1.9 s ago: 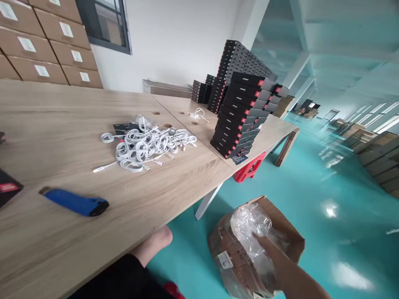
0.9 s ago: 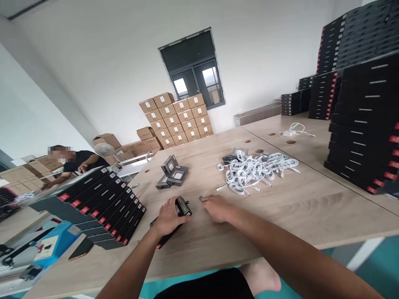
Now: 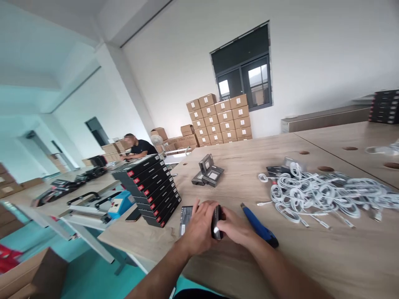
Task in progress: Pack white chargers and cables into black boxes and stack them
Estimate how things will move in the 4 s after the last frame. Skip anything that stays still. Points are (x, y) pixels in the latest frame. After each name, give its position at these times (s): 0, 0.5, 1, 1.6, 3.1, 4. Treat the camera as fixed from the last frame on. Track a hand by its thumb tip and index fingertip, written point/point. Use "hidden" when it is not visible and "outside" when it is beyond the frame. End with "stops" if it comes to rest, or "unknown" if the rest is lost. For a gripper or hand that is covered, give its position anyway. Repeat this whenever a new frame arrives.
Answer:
black retail box: (203, 222) (206, 220) (198, 221) (189, 217) (180, 219) (180, 219)
white charger in clear tray: hidden hidden hidden (233, 193) (226, 192) (223, 195)
coiled white cable: hidden hidden hidden (220, 202) (233, 205) (246, 188)
left hand: (220, 236)/(221, 206) (221, 243)/(220, 203) (214, 227)/(212, 199) (205, 223)/(196, 193) (223, 201)/(224, 188) (226, 202)/(225, 191)

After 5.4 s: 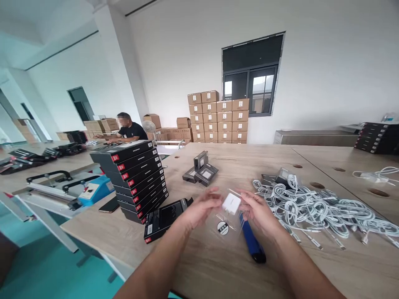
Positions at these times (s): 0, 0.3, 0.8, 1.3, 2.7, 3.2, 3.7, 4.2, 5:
black retail box: (167, 218) (173, 219) (189, 211) (195, 200) (217, 215) (218, 218) (216, 218) (206, 203) (121, 144)
blue utility knife: (251, 239) (251, 239) (251, 239) (251, 239) (251, 239) (251, 239) (251, 239) (251, 239) (240, 228)
white charger in clear tray: (229, 208) (231, 195) (224, 188) (216, 188) (215, 214) (216, 217) (213, 216) (208, 194) hidden
left hand: (219, 200)/(217, 188) (190, 215)/(190, 199) (203, 218)/(203, 186) (203, 212)/(206, 176) (206, 205)/(207, 198) (206, 202)/(212, 199) (205, 204)/(212, 202) (193, 234)/(190, 195) (116, 158)/(113, 142)
right hand: (239, 191)/(236, 187) (244, 189)/(244, 187) (237, 190)/(239, 179) (241, 186)/(231, 180) (232, 198)/(227, 196) (229, 198)/(225, 197) (228, 203)/(222, 201) (233, 196)/(229, 191) (231, 208)/(227, 208)

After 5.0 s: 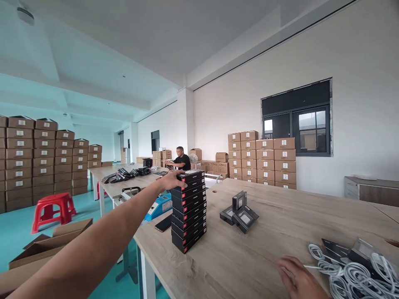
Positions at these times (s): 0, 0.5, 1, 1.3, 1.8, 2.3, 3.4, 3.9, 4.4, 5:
black retail box: (246, 218) (246, 218) (252, 213) (264, 233) (269, 246) (246, 230) (255, 251) (249, 234) (250, 230) (255, 230)
blue utility knife: (295, 298) (290, 294) (282, 264) (315, 253) (290, 261) (262, 254) (269, 252) (264, 257) (264, 252) (274, 265)
white charger in clear tray: (246, 218) (246, 218) (252, 214) (257, 230) (265, 233) (243, 221) (256, 237) (245, 224) (249, 224) (260, 230)
left hand: (188, 185)/(186, 172) (227, 204)/(227, 185) (249, 214)/(237, 201) (252, 214)/(243, 204) (254, 226)/(277, 238) (232, 215)/(249, 223) (244, 222)/(265, 243) (232, 215)/(252, 227) (246, 230)/(250, 223) (263, 250)/(253, 215)
right hand: (282, 267)/(275, 266) outside/(282, 276) (286, 279)/(281, 258) (305, 247)/(305, 251) (286, 245)/(287, 253) (270, 264)/(266, 253) (276, 261)/(274, 250) (273, 266)/(267, 254) (266, 260)/(265, 255) (271, 249)/(272, 260)

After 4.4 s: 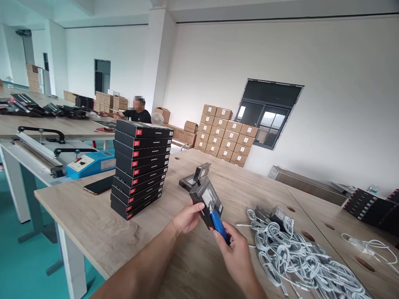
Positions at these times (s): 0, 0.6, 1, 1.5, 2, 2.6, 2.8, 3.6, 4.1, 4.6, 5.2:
black retail box: (206, 203) (213, 203) (206, 203) (198, 197) (211, 209) (217, 226) (218, 238) (232, 268) (218, 229) (218, 231) (219, 233)
blue utility knife: (218, 224) (222, 234) (231, 241) (216, 232) (234, 236) (236, 267) stops
white charger in clear tray: (207, 197) (218, 203) (203, 194) (196, 190) (210, 200) (220, 215) (224, 225) (235, 257) (221, 216) stops
left hand: (206, 204)/(210, 197) (219, 224)/(215, 189) (198, 191)/(207, 191) (189, 187)/(202, 187) (203, 194)/(215, 205) (212, 205)/(223, 220) (215, 220)/(224, 231) (220, 258)/(241, 253) (217, 208)/(225, 217) (218, 207)/(224, 217) (219, 211)/(224, 220)
right hand: (217, 230)/(216, 225) (222, 220)/(220, 228) (227, 231)/(228, 238) (215, 237)/(217, 242) (229, 225)/(232, 234) (230, 220)/(234, 236) (246, 218)/(246, 233) (258, 214)/(257, 230) (240, 216)/(233, 223) (238, 220)/(240, 241) (236, 224)/(238, 234)

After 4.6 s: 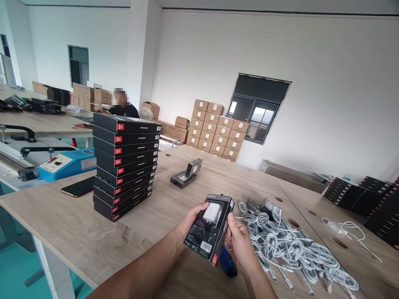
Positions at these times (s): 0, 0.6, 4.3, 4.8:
black retail box: (209, 228) (210, 229) (192, 274) (177, 250)
white charger in clear tray: (212, 213) (213, 214) (198, 260) (182, 241)
left hand: (209, 204)/(215, 212) (211, 207)/(216, 216) outside (174, 275)/(172, 232)

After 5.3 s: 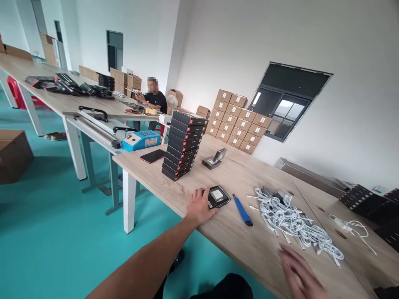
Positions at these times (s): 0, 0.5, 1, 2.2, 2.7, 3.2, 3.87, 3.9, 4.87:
black retail box: (215, 199) (216, 193) (213, 189) (208, 184) (213, 185) (209, 181) (203, 179) (202, 179) (199, 185)
white charger in clear tray: (218, 194) (219, 191) hidden hidden hidden hidden (236, 181) (238, 181) (215, 191)
coiled white cable: hidden hidden hidden hidden hidden hidden (221, 182) (223, 181) (214, 208)
left hand: (216, 208)/(209, 188) (206, 207)/(208, 182) (222, 200)/(223, 179) (212, 200)/(222, 183) (214, 200)/(223, 182) (212, 195)/(218, 175) (208, 189)/(212, 173) (207, 189)/(211, 174) (213, 199)/(216, 191)
right hand: (272, 247)/(266, 236) (226, 188)/(225, 182) (221, 191)/(223, 184) (217, 197)/(214, 190) (225, 195)/(220, 192) (230, 188)/(223, 186) (244, 181)/(245, 186) (247, 181)/(247, 186) unknown

